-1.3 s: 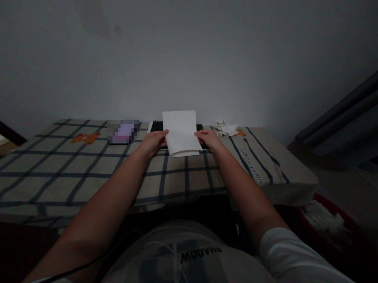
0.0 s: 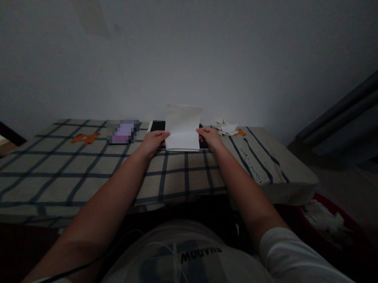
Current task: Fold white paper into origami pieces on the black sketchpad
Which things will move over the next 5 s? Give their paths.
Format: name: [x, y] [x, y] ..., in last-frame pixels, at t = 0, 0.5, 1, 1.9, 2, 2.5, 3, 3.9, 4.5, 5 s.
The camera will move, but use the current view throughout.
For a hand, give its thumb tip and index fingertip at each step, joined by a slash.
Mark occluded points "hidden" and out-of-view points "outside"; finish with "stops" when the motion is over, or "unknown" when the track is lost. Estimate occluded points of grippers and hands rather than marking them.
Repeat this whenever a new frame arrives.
white lined paper: [183, 128] [180, 124] [180, 121] [180, 119] [180, 117] [182, 119] [178, 123] [183, 130] [182, 132] [181, 136]

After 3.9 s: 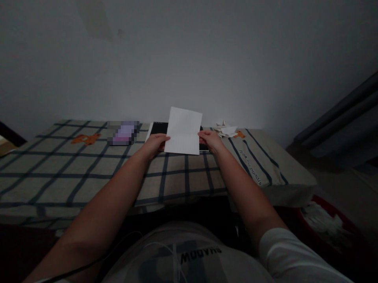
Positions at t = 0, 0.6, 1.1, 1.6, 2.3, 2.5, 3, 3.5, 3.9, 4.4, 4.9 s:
white lined paper: [184, 131] [182, 134] [181, 138] [181, 140] [182, 145] [181, 146] [181, 149] stops
left hand: [171, 139]/[170, 139] [169, 135]/[169, 135] [170, 135]/[169, 136] [169, 135]/[168, 135] [169, 135]/[168, 136] [168, 135]/[167, 136] [167, 134]/[167, 134] [166, 131]/[166, 132] stops
right hand: [197, 134]/[198, 133] [196, 136]/[196, 136] [196, 138]/[195, 137] [194, 137]/[195, 137] [195, 136]/[195, 136] [193, 137]/[194, 139] [192, 139]/[194, 139] [191, 140]/[193, 141] [193, 141]/[193, 141] [191, 141]/[193, 142] [193, 138]/[193, 140]

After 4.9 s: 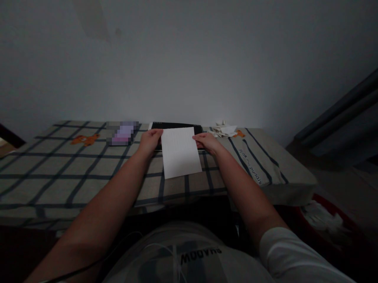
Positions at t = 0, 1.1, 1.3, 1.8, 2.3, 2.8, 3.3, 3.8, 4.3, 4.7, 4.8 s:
white lined paper: [180, 152] [181, 147] [182, 144] [183, 139] [181, 139] [182, 134] [181, 135] [184, 130] [183, 130] [185, 127] [185, 127]
left hand: [163, 131]/[164, 132] [166, 133]/[167, 134] [168, 134]/[169, 135] [170, 135]/[171, 135] [168, 135]/[168, 135] [168, 134]/[170, 135] [166, 135]/[166, 135] [169, 135]/[170, 136] stops
right hand: [192, 138]/[193, 139] [193, 138]/[194, 138] [195, 136]/[195, 137] [196, 133]/[197, 134] [195, 133]/[195, 134] [195, 136]/[196, 135] [195, 135]/[195, 134] [197, 134]/[198, 134] stops

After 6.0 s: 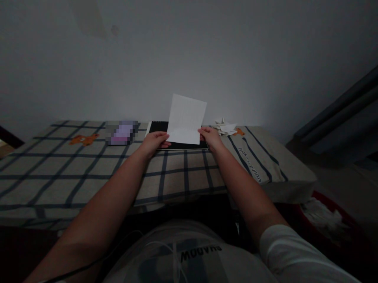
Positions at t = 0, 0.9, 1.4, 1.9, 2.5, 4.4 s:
white lined paper: [185, 121] [182, 124] [183, 129] [184, 137] [178, 138] [162, 146]
right hand: [197, 130]/[198, 131] [194, 132]/[196, 133] [200, 127]/[200, 130] [193, 128]/[195, 132] [178, 124]/[181, 130] [178, 151]/[175, 147]

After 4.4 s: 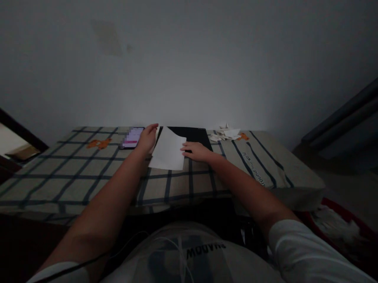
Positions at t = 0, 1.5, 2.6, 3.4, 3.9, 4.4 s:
left hand: [155, 129]/[158, 125] [185, 145]/[186, 138] unknown

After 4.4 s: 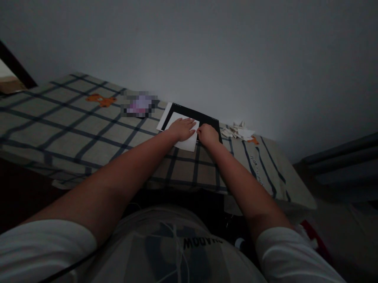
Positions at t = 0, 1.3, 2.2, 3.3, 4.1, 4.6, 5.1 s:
white lined paper: [181, 131] [182, 131] [182, 132] [183, 120] stops

